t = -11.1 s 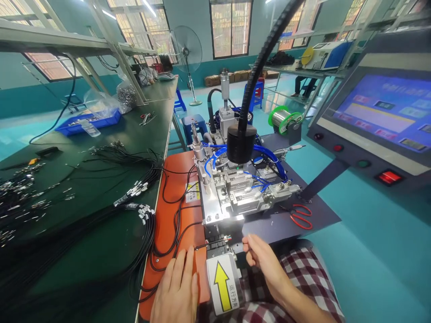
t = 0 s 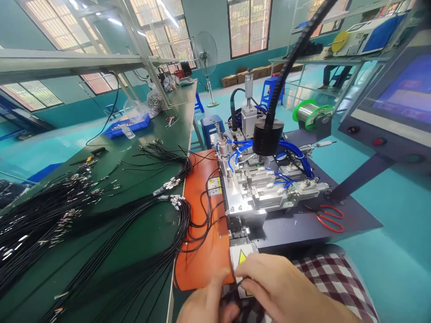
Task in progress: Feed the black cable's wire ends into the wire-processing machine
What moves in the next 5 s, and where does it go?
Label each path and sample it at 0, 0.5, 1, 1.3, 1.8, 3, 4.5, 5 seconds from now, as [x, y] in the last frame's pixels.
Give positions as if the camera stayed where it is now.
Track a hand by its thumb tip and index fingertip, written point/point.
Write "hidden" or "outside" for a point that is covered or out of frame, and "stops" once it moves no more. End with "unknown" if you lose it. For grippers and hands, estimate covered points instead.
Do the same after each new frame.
black cable with stripped wire ends: [232, 289] [258, 280] [260, 254] [252, 248] [253, 252] [253, 256] stops
right hand: [255, 281]/[246, 282] [269, 276]/[257, 273] [264, 247]/[264, 254] [259, 236]/[262, 250] [258, 244]/[259, 257] [255, 250]/[259, 258] [256, 256]/[257, 258] [256, 252]/[257, 262]

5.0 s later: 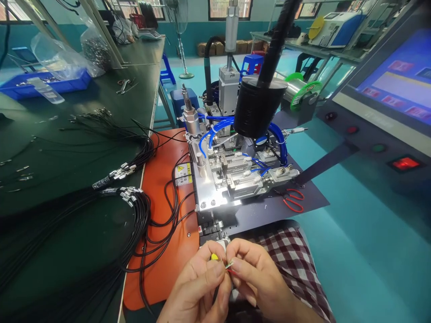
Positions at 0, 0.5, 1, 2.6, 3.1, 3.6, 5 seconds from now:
black cable with stripped wire ends: [226, 266] [231, 269] [234, 269] [235, 278] [229, 267] [231, 270] [237, 284]
left hand: [224, 259]/[223, 266] [236, 267]/[227, 274] [237, 269]/[228, 275] unknown
right hand: [229, 259]/[229, 268] [235, 257]/[238, 270] [239, 259]/[239, 262] [239, 280]/[239, 275] [232, 267]/[235, 273] [233, 267]/[239, 273] [243, 285]/[243, 287]

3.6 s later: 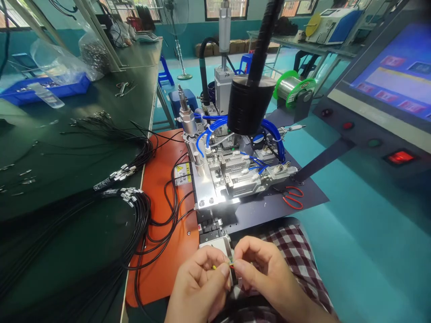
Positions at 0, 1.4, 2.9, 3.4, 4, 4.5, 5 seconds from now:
black cable with stripped wire ends: [230, 266] [235, 279] [227, 261] [222, 257] [222, 256] [225, 257] [225, 258]
left hand: [233, 259]/[227, 269] [241, 270]/[230, 279] [230, 255]/[222, 265] [227, 250]/[220, 261] [224, 253]/[219, 261] [228, 255]/[221, 264] [226, 251]/[222, 262]
right hand: [231, 263]/[237, 269] [241, 279]/[242, 282] [229, 257]/[229, 257] [233, 242]/[236, 254] [223, 256]/[225, 258] [230, 258]/[232, 263] [227, 259]/[231, 264]

